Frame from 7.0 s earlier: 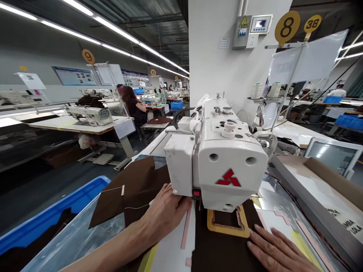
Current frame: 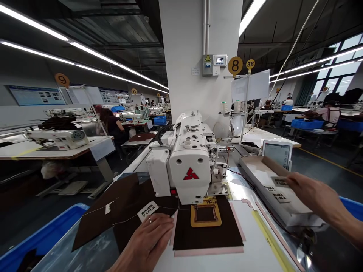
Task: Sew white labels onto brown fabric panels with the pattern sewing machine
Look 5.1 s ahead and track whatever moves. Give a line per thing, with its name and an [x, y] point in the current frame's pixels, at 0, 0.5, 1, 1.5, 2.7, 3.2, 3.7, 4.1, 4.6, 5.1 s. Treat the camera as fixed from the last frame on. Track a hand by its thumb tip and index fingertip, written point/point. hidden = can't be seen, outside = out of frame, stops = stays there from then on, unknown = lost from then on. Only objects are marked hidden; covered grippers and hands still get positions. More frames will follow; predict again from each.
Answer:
brown fabric panel: [207, 225] [207, 225] [207, 225] [204, 217] [204, 224] [201, 224] stops
white BIMBA Y LOLA label: hidden [222, 236] [209, 216] [206, 213] [204, 214] [203, 214] stops
left hand: [168, 232]/[177, 228] [218, 236]/[217, 244] [195, 222]/[193, 234] [190, 226]/[197, 220] [199, 247]/[201, 214] [194, 244]/[202, 217] [190, 242]/[202, 219] [186, 241]/[196, 219] [200, 251]/[202, 220] [186, 248]/[194, 217]

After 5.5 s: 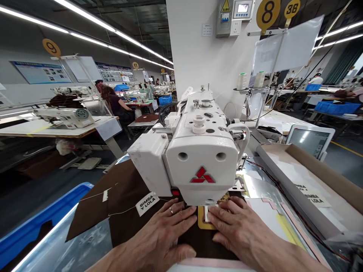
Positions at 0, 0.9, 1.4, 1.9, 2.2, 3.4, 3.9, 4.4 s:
brown fabric panel: [207, 233] [205, 233] [206, 234] [206, 234] [206, 233] [206, 216] [206, 217] [196, 233]
white BIMBA Y LOLA label: [210, 214] [209, 213] [209, 214] [209, 213] [209, 213] hidden hidden [197, 215]
left hand: [190, 252]/[201, 215] [191, 253]/[201, 217] [192, 255]/[200, 217] [190, 254]/[200, 216] [190, 253]/[202, 216] [190, 227]/[199, 207] [189, 227]/[199, 208] [164, 247]/[175, 221]
right hand: [212, 237]/[206, 217] [212, 236]/[205, 216] [213, 238]/[205, 217] [213, 236]/[205, 217] [213, 235]/[204, 217] [216, 216]/[208, 212] [216, 218]/[207, 210] [230, 238]/[221, 223]

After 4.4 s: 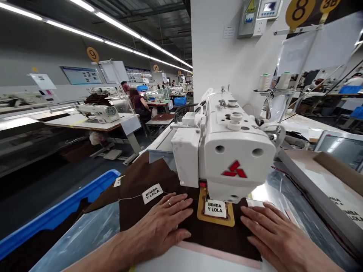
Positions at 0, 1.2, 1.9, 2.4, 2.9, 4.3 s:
brown fabric panel: [216, 225] [211, 220] [209, 221] [206, 220] [208, 221] [211, 220]
left hand: [185, 233]/[195, 212] [194, 210]/[202, 203] [179, 215]/[190, 205] [177, 230]/[185, 213] [175, 224]/[186, 210] [174, 206]/[177, 187]
right hand: [251, 235]/[241, 220] [228, 238]/[220, 221] [232, 238]/[222, 222] [236, 242]/[223, 220] [230, 249]/[226, 225] [248, 236]/[237, 229]

